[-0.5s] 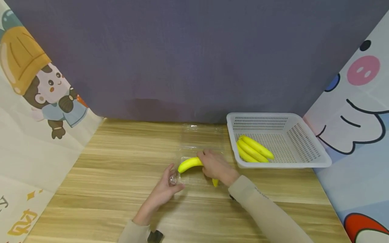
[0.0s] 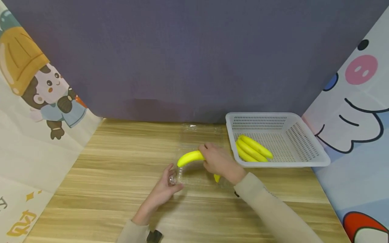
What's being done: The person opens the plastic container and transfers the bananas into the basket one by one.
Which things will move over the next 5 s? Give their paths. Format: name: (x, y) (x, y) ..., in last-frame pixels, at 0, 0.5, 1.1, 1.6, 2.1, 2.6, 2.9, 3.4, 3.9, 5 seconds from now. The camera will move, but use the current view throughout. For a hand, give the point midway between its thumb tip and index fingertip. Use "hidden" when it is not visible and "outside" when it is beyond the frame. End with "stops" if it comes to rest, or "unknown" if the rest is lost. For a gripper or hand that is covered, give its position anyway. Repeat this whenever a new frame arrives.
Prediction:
yellow banana: (201, 156) (205, 149) (211, 145) (212, 145) (218, 141) (226, 136) (233, 132) (241, 129) (249, 125) (265, 128)
right hand: (204, 157) (207, 152) (215, 147) (216, 147) (222, 143) (231, 138) (237, 134) (246, 131) (254, 127) (271, 132)

